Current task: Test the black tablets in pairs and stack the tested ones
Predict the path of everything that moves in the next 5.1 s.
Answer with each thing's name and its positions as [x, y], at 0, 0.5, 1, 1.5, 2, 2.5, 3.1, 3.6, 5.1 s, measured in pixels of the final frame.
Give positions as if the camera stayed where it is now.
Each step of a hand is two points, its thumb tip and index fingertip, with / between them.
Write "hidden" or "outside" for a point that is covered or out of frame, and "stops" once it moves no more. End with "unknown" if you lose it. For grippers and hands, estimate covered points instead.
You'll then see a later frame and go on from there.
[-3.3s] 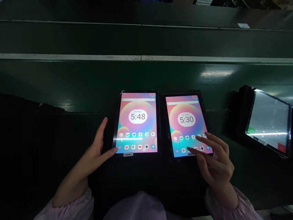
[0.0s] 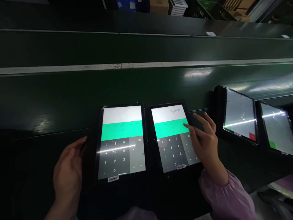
black tray with two tablets: [148, 140] [148, 140] [148, 140] [148, 140] [148, 140] [148, 140] [148, 140] [156, 135] [153, 143]
left hand: [80, 143]/[81, 141] [88, 139]/[97, 132] [91, 141]/[98, 132] [100, 142]/[100, 131] [102, 141]/[101, 131] [99, 141]/[100, 132] [94, 126]/[98, 117] [111, 116]/[103, 106] [102, 129]/[100, 117]
right hand: [188, 127]/[180, 125] [164, 136]/[156, 131] [141, 132]/[137, 127] [130, 143]/[124, 139] [141, 133]/[135, 129] [139, 134]/[133, 130] [174, 122]/[169, 118] [201, 119]/[195, 120] [185, 130]/[177, 125]

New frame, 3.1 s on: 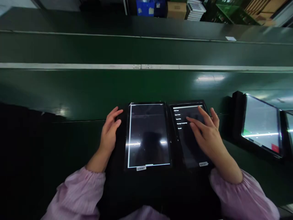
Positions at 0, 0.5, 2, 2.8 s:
black tray with two tablets: [171, 134] [173, 134] [170, 140] [170, 140]
left hand: [120, 118]/[122, 112] [132, 112]/[126, 103] [126, 123]/[124, 112] [126, 114]/[124, 108]
right hand: [193, 123]/[186, 119] [219, 124]/[210, 125] [204, 132]/[195, 126] [205, 129]/[194, 127]

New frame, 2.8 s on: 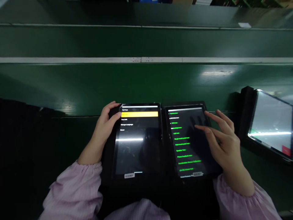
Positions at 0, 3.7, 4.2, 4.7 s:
black tray with two tablets: hidden [162, 198] [166, 144] [166, 142]
right hand: [205, 129]/[193, 126] [263, 137]/[225, 112] [209, 124]/[208, 113] [205, 119]/[203, 106]

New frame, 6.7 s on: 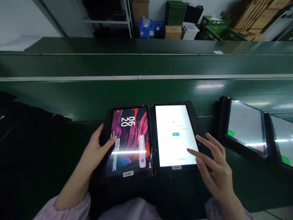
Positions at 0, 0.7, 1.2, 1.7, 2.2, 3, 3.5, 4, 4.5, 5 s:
left hand: [114, 134]/[103, 123] [107, 132]/[100, 123] [103, 131]/[101, 123] [105, 132]/[103, 124] [106, 131]/[104, 123] [105, 132]/[104, 124] [105, 132]/[104, 124] [105, 133]/[104, 124] [106, 133]/[104, 123] [101, 132]/[102, 124]
right hand: [197, 155]/[186, 150] [189, 155]/[180, 152] [192, 165]/[181, 169] [188, 153]/[179, 151] [179, 155]/[171, 148] [182, 150]/[176, 143] [183, 150]/[178, 142] [186, 152]/[179, 147] [191, 157]/[182, 158] [139, 178]/[133, 174]

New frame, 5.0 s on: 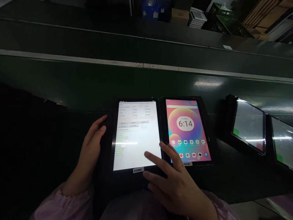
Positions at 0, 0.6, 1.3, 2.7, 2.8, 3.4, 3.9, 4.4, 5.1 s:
left hand: [106, 125]/[107, 116] [101, 126]/[104, 122] [102, 127]/[106, 123] [103, 127]/[106, 124] [102, 127]/[106, 124] [97, 137]/[104, 128] [108, 147]/[122, 137] [86, 142]/[108, 130] [89, 140]/[110, 132]
right hand: [152, 175]/[145, 170] [135, 169]/[127, 166] [130, 169]/[120, 163] [154, 129]/[150, 123] [152, 129]/[147, 122] [154, 129]/[148, 122] [147, 134]/[140, 129] [154, 128]/[147, 123] [165, 126]/[156, 120]

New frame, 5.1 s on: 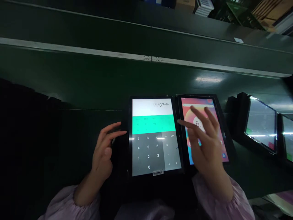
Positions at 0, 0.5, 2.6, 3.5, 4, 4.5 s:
black tray with two tablets: [180, 133] [180, 133] [180, 133] [179, 135] [177, 136] [182, 141]
left hand: [109, 145]/[125, 134] [122, 129]/[125, 121] unknown
right hand: [188, 129]/[176, 121] [230, 135]/[215, 128] [233, 133]/[219, 129] [229, 133]/[218, 129] [233, 135]/[215, 128] [223, 145]/[218, 130]

